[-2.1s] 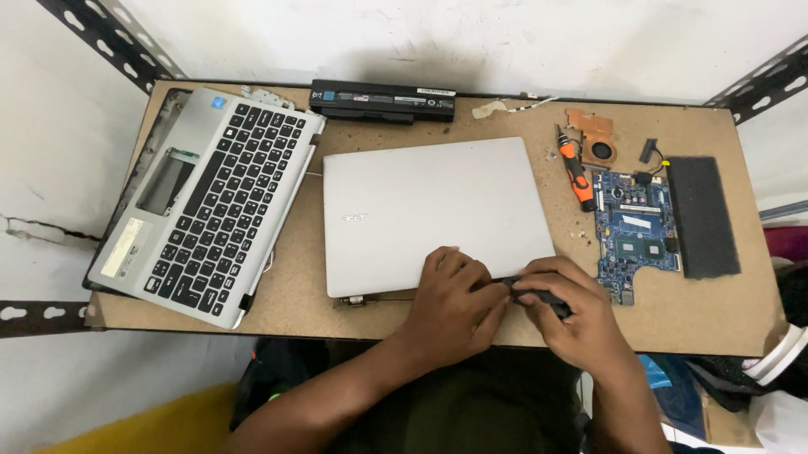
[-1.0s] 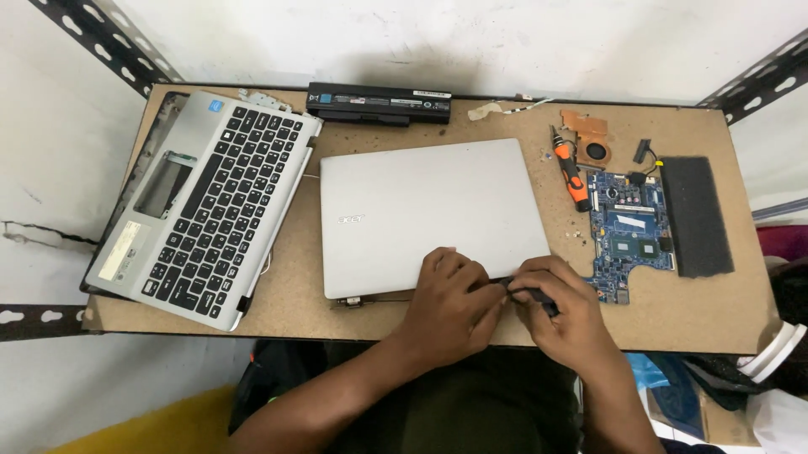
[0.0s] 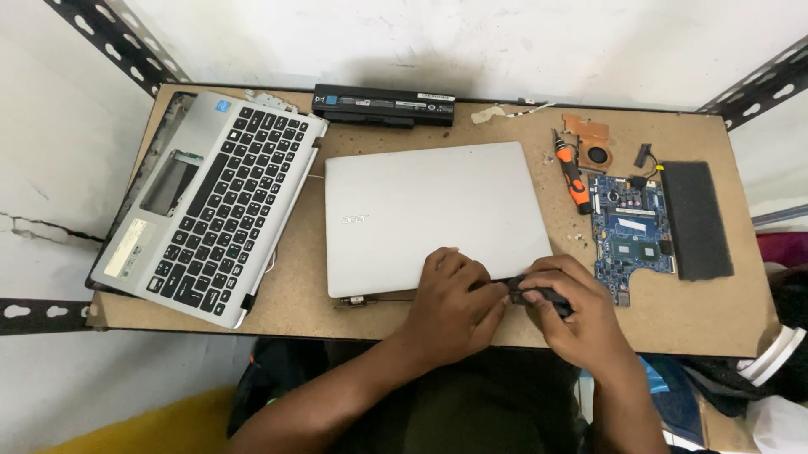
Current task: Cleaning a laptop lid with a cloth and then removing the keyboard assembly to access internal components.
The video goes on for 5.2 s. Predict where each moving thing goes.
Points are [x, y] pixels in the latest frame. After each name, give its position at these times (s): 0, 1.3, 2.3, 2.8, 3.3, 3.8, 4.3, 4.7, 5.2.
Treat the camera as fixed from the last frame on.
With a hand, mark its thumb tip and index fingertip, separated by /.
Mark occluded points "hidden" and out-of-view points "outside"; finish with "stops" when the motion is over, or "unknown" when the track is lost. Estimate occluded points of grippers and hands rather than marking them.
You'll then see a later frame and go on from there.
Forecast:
small black cleaning cloth: [544, 296] [548, 294] [564, 297] [571, 293] [561, 287] [554, 280] [490, 290] hidden hidden
silver laptop keyboard assembly: [213, 208] [213, 208] [213, 208] [213, 208] [207, 206] [209, 208] [213, 206] [215, 206] [233, 211]
left hand: [502, 294]/[503, 294] [501, 293]/[503, 293] [317, 252]/[320, 244] [170, 288]/[130, 285] [164, 293]/[115, 299] [170, 295]/[128, 276] [181, 289]/[133, 284] [183, 290]/[136, 270] [174, 307]/[140, 283]
right hand: [530, 292]/[519, 285] [530, 292]/[522, 281] [543, 280]/[534, 278] [562, 286]/[536, 280] [547, 276]/[526, 270] [529, 270]/[524, 252] [472, 291]/[460, 267] [453, 276]/[440, 266] [447, 271]/[443, 264]

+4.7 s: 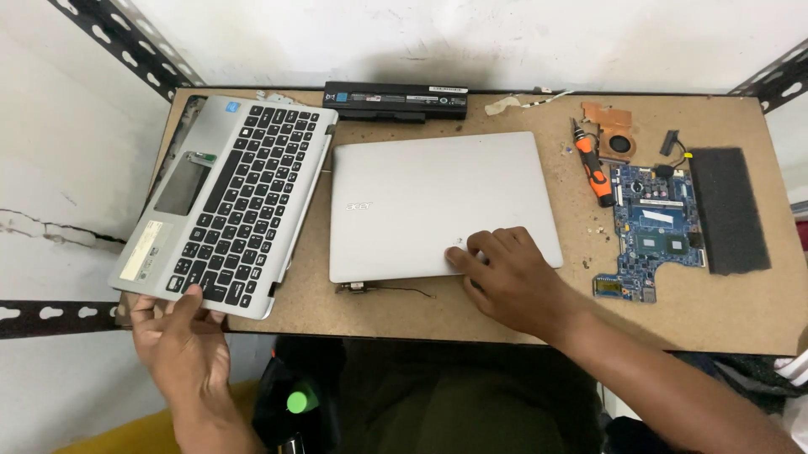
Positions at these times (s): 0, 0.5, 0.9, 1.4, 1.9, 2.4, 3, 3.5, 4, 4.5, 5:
small black cleaning cloth: hidden hidden hidden [498, 279] [541, 274] [553, 260] [530, 315] [520, 329] [566, 235] [547, 225] [565, 171]
silver laptop keyboard assembly: [227, 204] [245, 209] [312, 207] [368, 211] [435, 204] [445, 263] [440, 229] [464, 224] [459, 260] [462, 296] [429, 284]
left hand: [200, 288]/[155, 269] [191, 305]/[159, 282] [241, 303]/[214, 265] [309, 304]/[278, 276] [295, 309]/[310, 286] [355, 311]/[347, 267] [316, 287]/[304, 239] [316, 270]/[320, 257] [319, 271]/[317, 249] [334, 280]/[332, 251] [314, 296]/[323, 265]
right hand: [467, 270]/[453, 260] [460, 265]/[456, 258] [466, 259]/[467, 258] [461, 279]/[452, 250] [520, 233]/[506, 215] [518, 224]/[501, 219] [516, 276]/[510, 236] [510, 291]/[517, 257] [520, 199]/[506, 202] [495, 210]/[484, 220] [540, 133]/[534, 142]

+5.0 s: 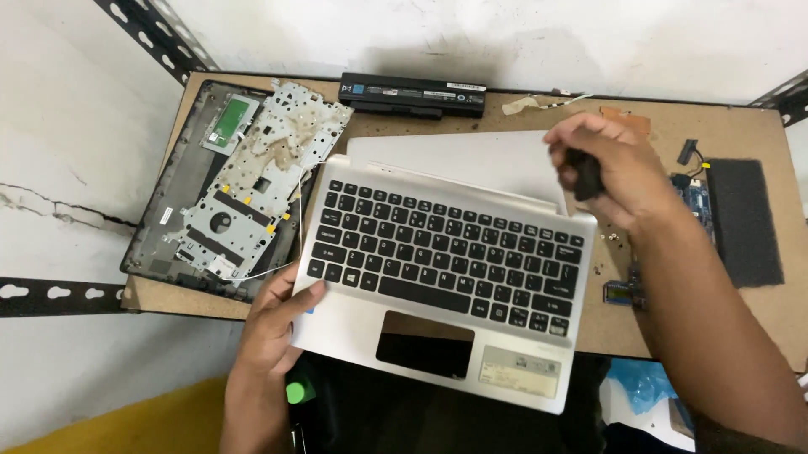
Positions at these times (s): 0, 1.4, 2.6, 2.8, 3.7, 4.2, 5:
small black cleaning cloth: [585, 174] hidden hidden hidden hidden hidden [616, 232]
silver laptop keyboard assembly: [442, 281] [407, 238] [456, 221] [453, 230] [456, 236] [453, 236] [455, 244]
silver laptop lid with screen: [454, 161] [562, 197] [459, 286] [456, 292] [449, 289] stops
left hand: [323, 288]/[333, 257] [280, 283]/[290, 248] [329, 281]/[338, 245] [343, 274]/[348, 242] [349, 257]/[357, 230] [349, 256]/[358, 232] [352, 269]/[358, 239]
right hand: [561, 134]/[555, 143] [531, 247]/[539, 261] [563, 151]/[566, 151] [533, 165]/[517, 153] [524, 132]/[510, 131] [571, 193]/[568, 158] [588, 245]/[557, 199]

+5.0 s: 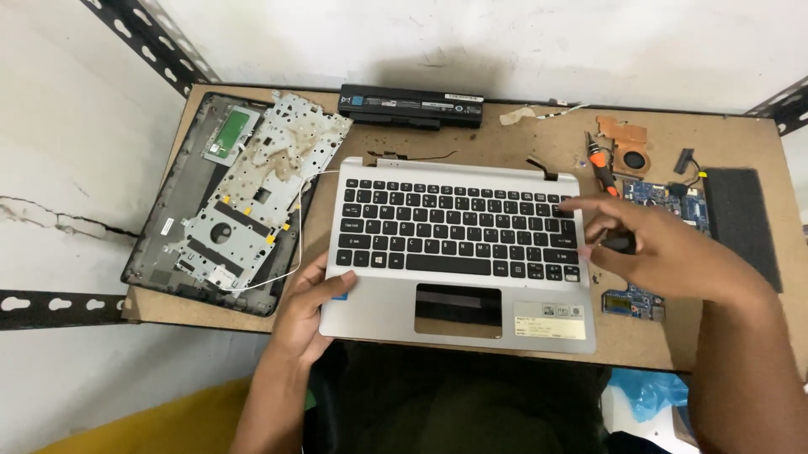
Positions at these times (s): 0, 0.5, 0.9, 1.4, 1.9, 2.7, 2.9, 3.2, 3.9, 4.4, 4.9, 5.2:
small black cleaning cloth: [617, 241] [638, 270] [600, 241] [535, 262] [477, 296] [558, 308] [581, 311] [550, 291] [632, 256] [598, 290] stops
silver laptop keyboard assembly: [457, 253] [449, 266] [441, 238] [431, 229] [466, 239] [556, 254] [588, 180] [540, 186] [462, 234] [459, 244] [462, 251] [459, 253]
left hand: [354, 279]/[360, 248] [330, 265]/[354, 249] [326, 262]/[339, 239] [307, 247]/[324, 215] [356, 277]/[364, 232] [398, 274]/[399, 243] [413, 270]/[405, 218] [384, 253]/[381, 219] [365, 227]/[349, 196] [377, 217]/[351, 171] [379, 221]/[350, 182] [379, 226]/[347, 190]
right hand: [589, 254]/[557, 208] [599, 291]/[569, 256] [558, 247]/[550, 217] [486, 274]/[487, 221] [459, 323]/[460, 302] [553, 304]/[568, 334] [663, 313]/[590, 317] [601, 270]/[575, 300] [590, 247]/[593, 206] [559, 296]/[561, 223] [562, 304]/[546, 247] [561, 295]/[545, 251]

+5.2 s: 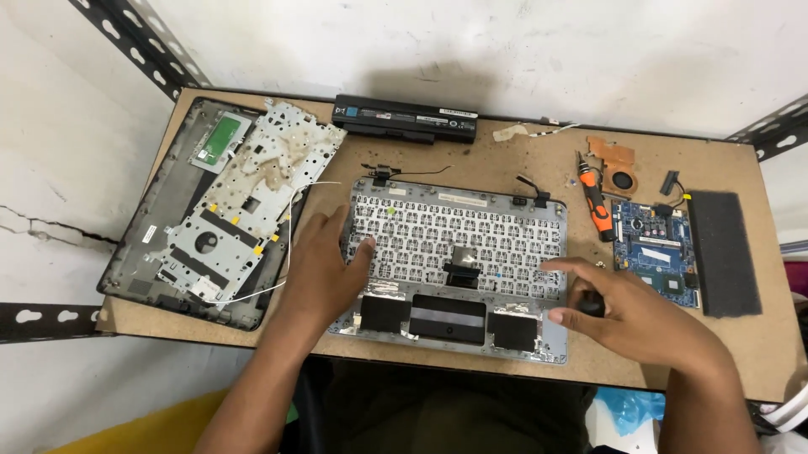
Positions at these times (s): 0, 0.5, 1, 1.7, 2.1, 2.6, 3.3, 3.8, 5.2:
small black cleaning cloth: [590, 304] [600, 271] [595, 258] [588, 213] [576, 199] [587, 191] [566, 185] [507, 182] [501, 186]
left hand: [372, 239]/[340, 201] [376, 286]/[358, 241] [394, 344]/[380, 274] [395, 340]/[387, 281] [403, 338]/[397, 279] [424, 331]/[419, 273] [461, 293]/[460, 255] [481, 309]/[482, 267] [477, 308]/[476, 269]
right hand: [552, 313]/[537, 268] [562, 274]/[556, 238] [556, 257]/[553, 227] [558, 213]/[557, 179] [547, 204]/[547, 172] [580, 200]/[587, 156] [564, 184]/[580, 155] [497, 195]/[491, 172] [493, 195]/[486, 178]

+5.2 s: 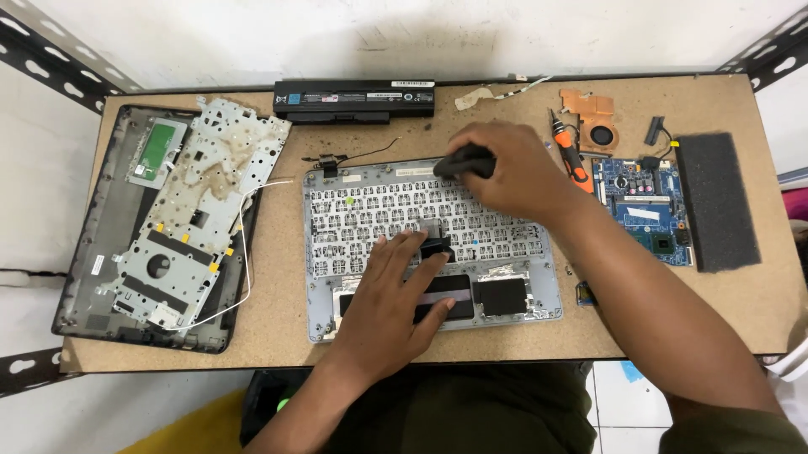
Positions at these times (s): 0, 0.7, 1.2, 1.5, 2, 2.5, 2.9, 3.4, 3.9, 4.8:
small black cleaning cloth: [465, 163] [473, 156] [482, 149] [482, 144] [531, 226] [510, 258] [538, 256] [546, 259] [567, 254] [571, 263]
right hand: [458, 173]/[447, 156] [463, 170]/[456, 155] [472, 160]/[461, 139] [472, 162]/[466, 133] [528, 242]/[503, 221] [510, 269]/[486, 246] [536, 262]/[512, 258] [535, 268]/[522, 256] [558, 263]/[546, 251] [562, 281]/[552, 264]

